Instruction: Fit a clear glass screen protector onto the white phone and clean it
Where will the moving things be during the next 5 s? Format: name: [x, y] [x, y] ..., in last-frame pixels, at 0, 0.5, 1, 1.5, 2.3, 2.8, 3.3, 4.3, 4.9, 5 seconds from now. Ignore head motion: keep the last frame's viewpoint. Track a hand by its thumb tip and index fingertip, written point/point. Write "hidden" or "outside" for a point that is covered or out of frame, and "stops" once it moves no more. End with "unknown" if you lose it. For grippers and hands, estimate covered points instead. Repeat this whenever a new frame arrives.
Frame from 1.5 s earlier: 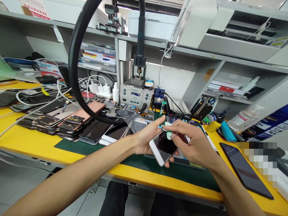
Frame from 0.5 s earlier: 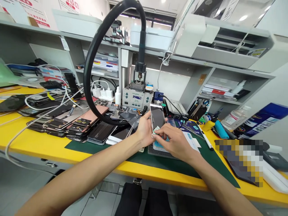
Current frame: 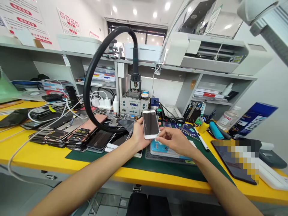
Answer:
white smartphone: [151, 124] [155, 126] [159, 132] [158, 134] [160, 137] [162, 140] stops
small white and teal wipe: [157, 138] [161, 132] [170, 123] [170, 122] [171, 122] [171, 123] [170, 120] [167, 122] stops
left hand: [145, 117]/[157, 119] [151, 119]/[161, 122] [158, 123]/[166, 127] [158, 124]/[166, 130] [162, 126]/[169, 134] [166, 127]/[171, 135] [165, 127]/[171, 137] stops
right hand: [157, 138]/[160, 141] [161, 133]/[165, 134] [170, 122]/[172, 124] [170, 120]/[172, 122] [172, 119]/[169, 122] [172, 119]/[168, 122] [173, 120]/[169, 122] [169, 122]/[165, 119] stops

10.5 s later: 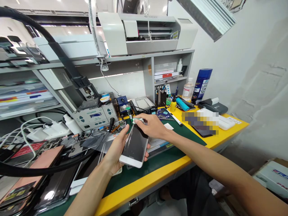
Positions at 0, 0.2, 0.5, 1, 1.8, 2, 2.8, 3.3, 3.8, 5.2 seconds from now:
white smartphone: [135, 144] [135, 144] [135, 144] [135, 144] [135, 144] [135, 144] [135, 144] [134, 142] [131, 138] [129, 137]
small white and teal wipe: [135, 121] [135, 121] [134, 121] [134, 120] [135, 121] [135, 121] [135, 120] [137, 118] [140, 117] [137, 117]
left hand: [132, 126]/[145, 136] [132, 126]/[144, 136] [132, 127]/[144, 136] [132, 126]/[144, 135] [132, 127]/[145, 136] [132, 126]/[145, 136] [132, 127]/[145, 136] [128, 124]/[144, 131] [122, 122]/[139, 126] [126, 126]/[133, 126]
right hand: [136, 120]/[132, 119] [136, 120]/[132, 119] [136, 121]/[133, 119] [136, 120]/[132, 119] [137, 121]/[133, 119] [137, 121]/[132, 119] [137, 120]/[133, 119] [137, 118]/[134, 118] [138, 116]/[137, 117] [136, 116]/[142, 120]

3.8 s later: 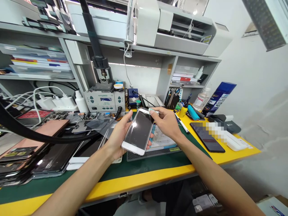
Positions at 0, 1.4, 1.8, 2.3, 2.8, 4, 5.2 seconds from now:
white smartphone: [140, 131] [137, 129] [138, 129] [135, 125] [129, 120] [130, 122] [133, 123]
small white and teal wipe: [152, 112] [150, 112] [149, 115] [145, 122] [144, 135] [133, 140] [148, 138]
left hand: [135, 113]/[150, 122] [137, 117]/[142, 120] [137, 116]/[145, 124] [131, 115]/[138, 118] [123, 112]/[132, 114] [122, 112]/[135, 114] [125, 114]/[139, 113]
right hand: [151, 111]/[149, 112] [150, 110]/[154, 116] [149, 113]/[155, 119] [144, 120]/[153, 128] [139, 130]/[150, 137] [131, 142]/[149, 142] [144, 135]/[158, 138]

